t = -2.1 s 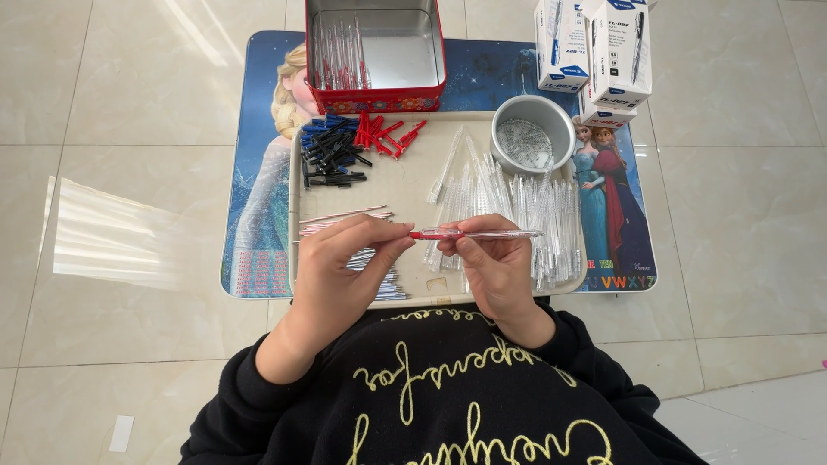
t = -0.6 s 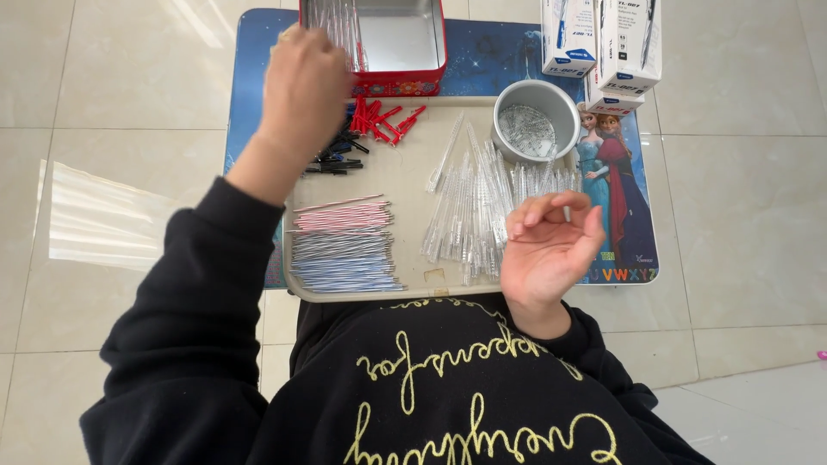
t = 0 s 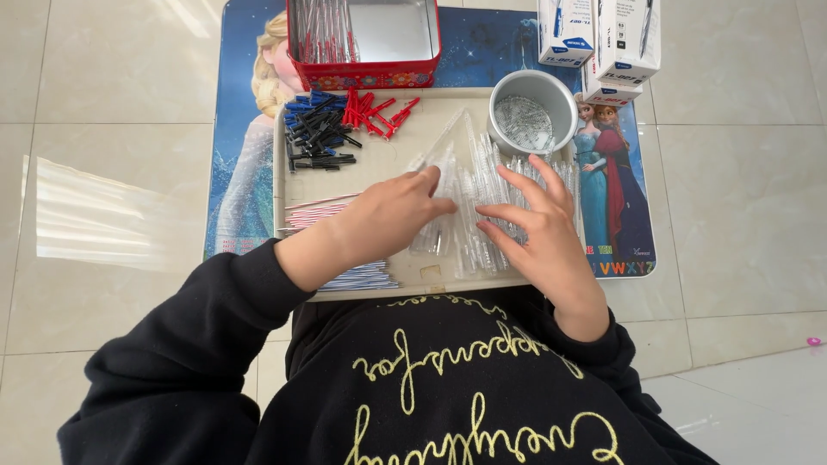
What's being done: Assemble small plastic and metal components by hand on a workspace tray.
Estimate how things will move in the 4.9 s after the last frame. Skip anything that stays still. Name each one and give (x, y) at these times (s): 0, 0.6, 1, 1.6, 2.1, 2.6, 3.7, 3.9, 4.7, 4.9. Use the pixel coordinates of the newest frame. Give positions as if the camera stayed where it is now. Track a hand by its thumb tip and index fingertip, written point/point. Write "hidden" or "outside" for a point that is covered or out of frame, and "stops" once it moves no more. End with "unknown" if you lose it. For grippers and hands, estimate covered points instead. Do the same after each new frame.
clear pen barrel: hidden hidden (445, 206) (479, 169) (455, 188) (445, 195) (468, 177) (471, 175) (481, 175) (480, 175)
red striped ink refill: hidden hidden hidden (323, 198) (331, 194) (338, 187) (362, 178) (366, 172) (471, 174) (472, 174)
left hand: (413, 214)/(444, 209) (429, 222)/(436, 212) (415, 238)/(421, 227) (430, 239)/(439, 224) (296, 198)/(298, 195) (302, 192)/(295, 197) (302, 181)/(301, 183) (306, 174)/(306, 175) (354, 127)/(354, 108) (364, 131)/(377, 126)
right hand: (480, 222)/(479, 209) (445, 235)/(462, 241) (443, 227)/(459, 234) (473, 190)/(474, 193) (463, 185)/(463, 180) (446, 196)/(439, 189) (478, 179)/(467, 170) (481, 177)/(472, 170) (498, 178)/(483, 168) (495, 178)/(481, 170)

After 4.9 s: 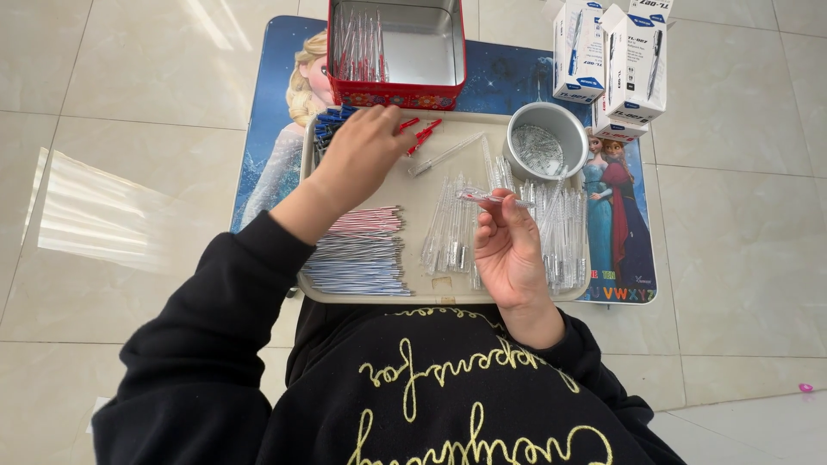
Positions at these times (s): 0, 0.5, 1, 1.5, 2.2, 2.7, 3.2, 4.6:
clear pen barrel: (496, 199) (495, 202) (490, 200) (490, 202) (483, 208) (483, 211) (484, 210) hidden
red plastic pen clicker: hidden hidden (431, 197) (439, 201) (444, 207) (439, 208) (447, 210) hidden
left hand: (388, 150)/(401, 146) (400, 145)/(411, 144) (397, 204)/(415, 209) (406, 204)/(424, 208) (417, 210)/(434, 203) (414, 208)/(423, 206) (427, 218)/(436, 208) (455, 232)/(448, 228)
right hand: (510, 203)/(497, 194) (508, 204)/(496, 195) (504, 204)/(491, 196) (502, 206)/(489, 198) (494, 207)/(485, 202) (490, 211)/(482, 203) (490, 214)/(477, 202) (555, 201)/(540, 204)

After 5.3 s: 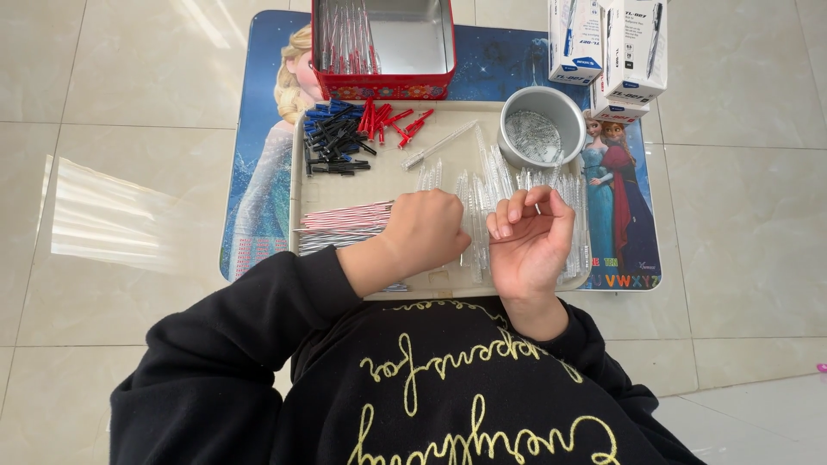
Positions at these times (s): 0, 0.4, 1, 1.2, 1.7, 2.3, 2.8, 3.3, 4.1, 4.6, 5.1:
clear pen barrel: hidden (466, 203) (464, 195) (464, 196) (463, 202) (475, 193) (480, 193) (465, 195) (507, 200) (507, 195) (522, 190)
red striped ink refill: hidden hidden hidden hidden (353, 204) (377, 203) (387, 199) (440, 194) (473, 199) (476, 194) (497, 187)
left hand: (453, 229)/(438, 228) (457, 236)/(431, 231) (312, 211)/(319, 205) (315, 215)/(316, 208) (314, 207)/(313, 206) (330, 213)/(328, 213) (342, 205)/(338, 204) (420, 209)/(421, 187) (396, 134)/(389, 129) (407, 135)/(409, 126) (416, 135)/(411, 120)
right hand: (555, 192)/(533, 205) (474, 206)/(445, 216) (473, 196)/(458, 192) (473, 196)/(458, 192) (457, 205)/(455, 196) (476, 197)/(471, 186) (479, 195)/(476, 184) (479, 198)/(470, 189) (491, 202)/(491, 192) (495, 198)/(495, 187) (516, 195)/(516, 182)

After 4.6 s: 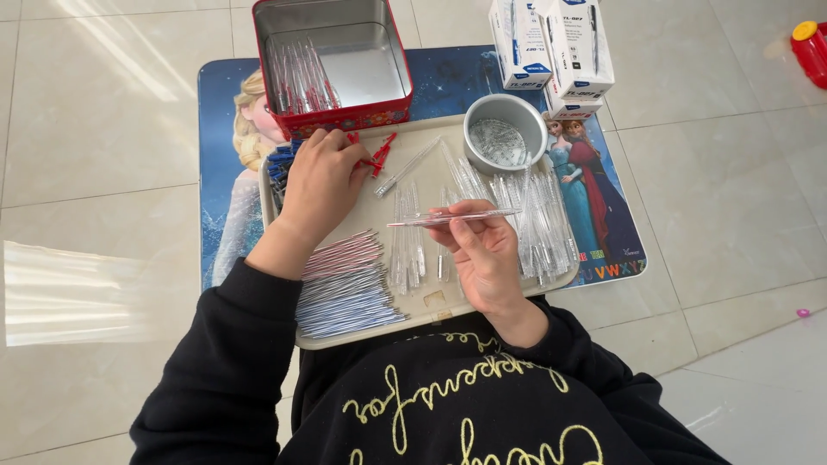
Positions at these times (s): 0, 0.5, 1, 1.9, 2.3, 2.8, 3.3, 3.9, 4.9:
clear pen barrel: (465, 217) (479, 210) (470, 212) (473, 209) (471, 206) (476, 207) (485, 212) (471, 223) hidden
red striped ink refill: (435, 221) (455, 210) (463, 211) (465, 208) (465, 205) (470, 207) hidden hidden hidden
red plastic pen clicker: hidden hidden hidden (339, 157) (397, 187) (399, 201) (416, 205) (423, 222) hidden
left hand: (363, 171)/(363, 163) (370, 171)/(362, 158) (420, 214)/(423, 206) (352, 150)/(348, 147) (376, 167)/(374, 196) (381, 188)/(379, 204) (397, 204)/(392, 212) (410, 228)/(400, 227) (290, 95)/(271, 121)
right hand: (454, 222)/(453, 212) (474, 215)/(472, 203) (467, 214)/(466, 205) (463, 213)/(465, 201) (463, 212)/(467, 200) (467, 213)/(471, 202) (465, 215)/(473, 207) (448, 228)/(456, 220) (545, 223)/(501, 211)

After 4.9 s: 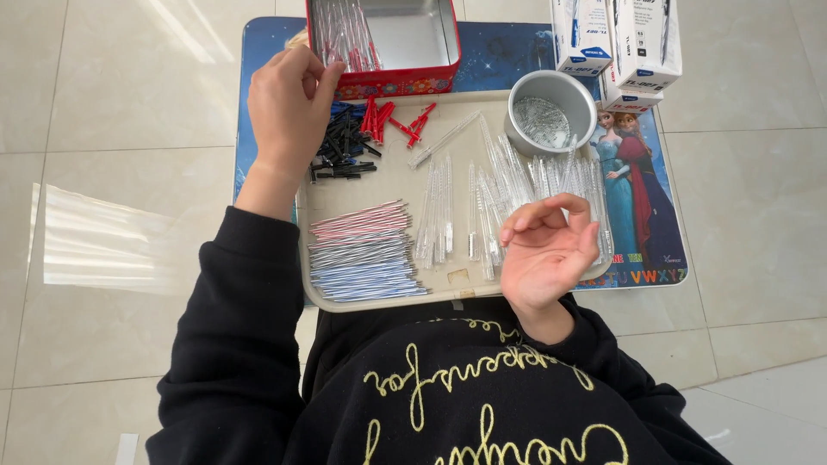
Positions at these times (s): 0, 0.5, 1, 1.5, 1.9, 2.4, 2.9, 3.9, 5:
left hand: (337, 64)/(316, 90) (347, 69)/(320, 96) (344, 77)/(340, 75) (329, 69)/(332, 58) (313, 66)/(321, 55) (316, 63)/(324, 58) (324, 67)/(327, 78) stops
right hand: (593, 224)/(547, 207) (516, 210)/(518, 202) (493, 226)/(501, 200) (484, 241)/(498, 199) (495, 237)/(509, 206) (498, 237)/(507, 205) (539, 229)/(535, 203) (563, 212)/(550, 196) (571, 203)/(579, 190)

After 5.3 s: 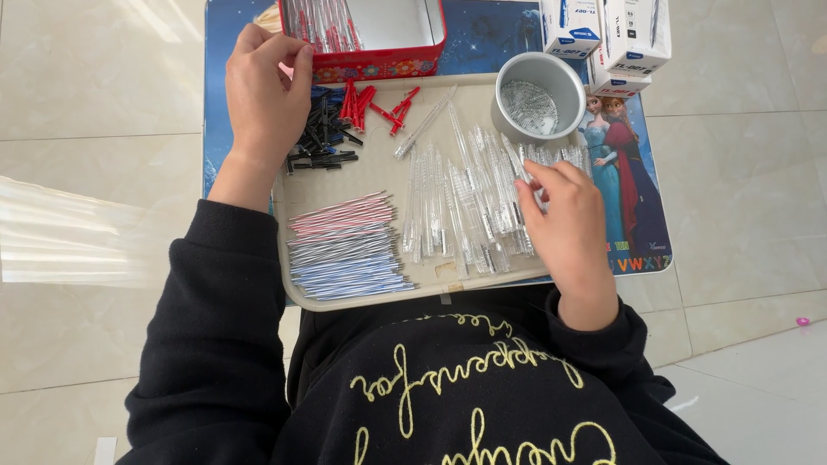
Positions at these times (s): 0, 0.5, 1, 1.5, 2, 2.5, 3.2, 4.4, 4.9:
right hand: (520, 184)/(522, 162) (451, 247)/(446, 220) (498, 219)/(489, 202) (481, 247)/(480, 237) (497, 230)/(490, 221) (494, 211)/(496, 184) (460, 246)/(487, 172) (615, 198)/(613, 204) (515, 202)/(536, 194)

